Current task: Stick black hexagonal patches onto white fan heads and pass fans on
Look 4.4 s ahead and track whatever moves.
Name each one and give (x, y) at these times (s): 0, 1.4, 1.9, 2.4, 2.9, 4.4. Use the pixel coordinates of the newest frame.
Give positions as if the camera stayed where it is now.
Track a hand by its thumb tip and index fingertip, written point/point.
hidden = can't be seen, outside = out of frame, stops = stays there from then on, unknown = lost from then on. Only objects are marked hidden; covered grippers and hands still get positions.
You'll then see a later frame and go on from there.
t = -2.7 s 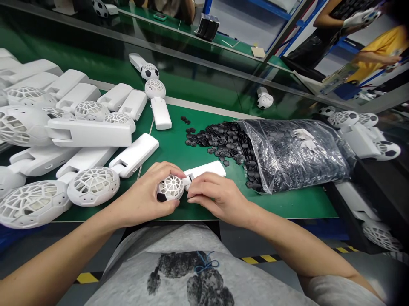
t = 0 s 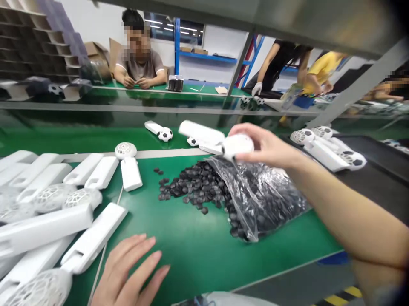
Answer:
white soccer-ball handheld fan: (217, 141) outside outside (144, 284) (150, 280) (139, 299)
left hand: (155, 267)/(159, 266) (164, 258)/(167, 218) (171, 255)/(169, 221) (171, 254)/(170, 223) (155, 250)/(183, 231) (180, 268)/(179, 232)
right hand: (234, 157)/(227, 138) (182, 256)/(175, 259) (167, 259)/(164, 254) (182, 235)/(180, 221) (204, 220)/(205, 220) (181, 278)/(191, 251)

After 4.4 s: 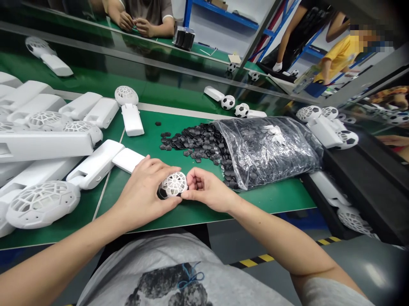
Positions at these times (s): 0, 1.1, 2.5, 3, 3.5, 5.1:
white soccer-ball handheld fan: (157, 174) (138, 184) hidden (96, 198) (103, 189) (159, 107)
left hand: (179, 195)/(180, 171) (153, 210)/(166, 188) unknown
right hand: (180, 199)/(190, 185) (186, 160)/(182, 161) (186, 153)/(184, 156) (146, 209)/(146, 209) (131, 210)/(139, 207) (176, 128)/(173, 114)

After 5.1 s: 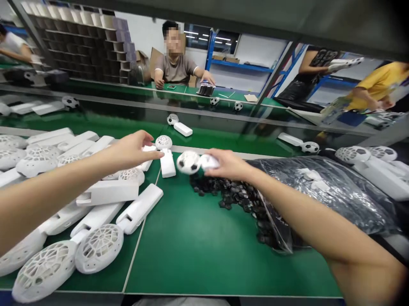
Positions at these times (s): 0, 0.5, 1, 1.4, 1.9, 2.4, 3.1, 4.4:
white soccer-ball handheld fan: (197, 162) (300, 160) stops
white soccer-ball handheld fan: (166, 156) (165, 154) (215, 217) (194, 225) (193, 223) (194, 222) (185, 223) (185, 220)
left hand: (165, 154)/(153, 146) (180, 148)/(168, 141) (205, 227)/(219, 195) (200, 240)/(204, 202) (207, 238)/(204, 205) (207, 236)/(206, 208) (191, 230)/(214, 215) (211, 265)/(205, 214)
right hand: (207, 174)/(204, 160) (199, 158)/(196, 156) (198, 162)/(196, 161) (219, 237)/(217, 238) (207, 238)/(212, 229) (212, 231)/(214, 211) (225, 208)/(222, 208) (219, 262)/(210, 268)

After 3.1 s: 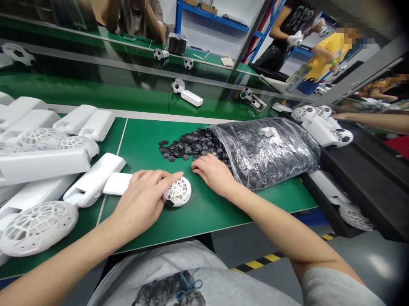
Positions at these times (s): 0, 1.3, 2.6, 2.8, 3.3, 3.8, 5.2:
white soccer-ball handheld fan: (153, 188) (153, 185) (153, 184) (155, 185) (153, 186) (156, 186) (149, 201)
left hand: (158, 192)/(182, 175) (178, 217)/(173, 176) (177, 213)/(172, 182) (169, 215)/(174, 185) (169, 226)/(174, 193) (174, 217)/(174, 197) (136, 241)/(150, 208)
right hand: (195, 169)/(193, 170) (182, 212)/(174, 218) (183, 159)/(183, 157) (190, 158)/(185, 157) (176, 208)/(175, 209) (169, 215)/(176, 211) (173, 201)/(171, 204)

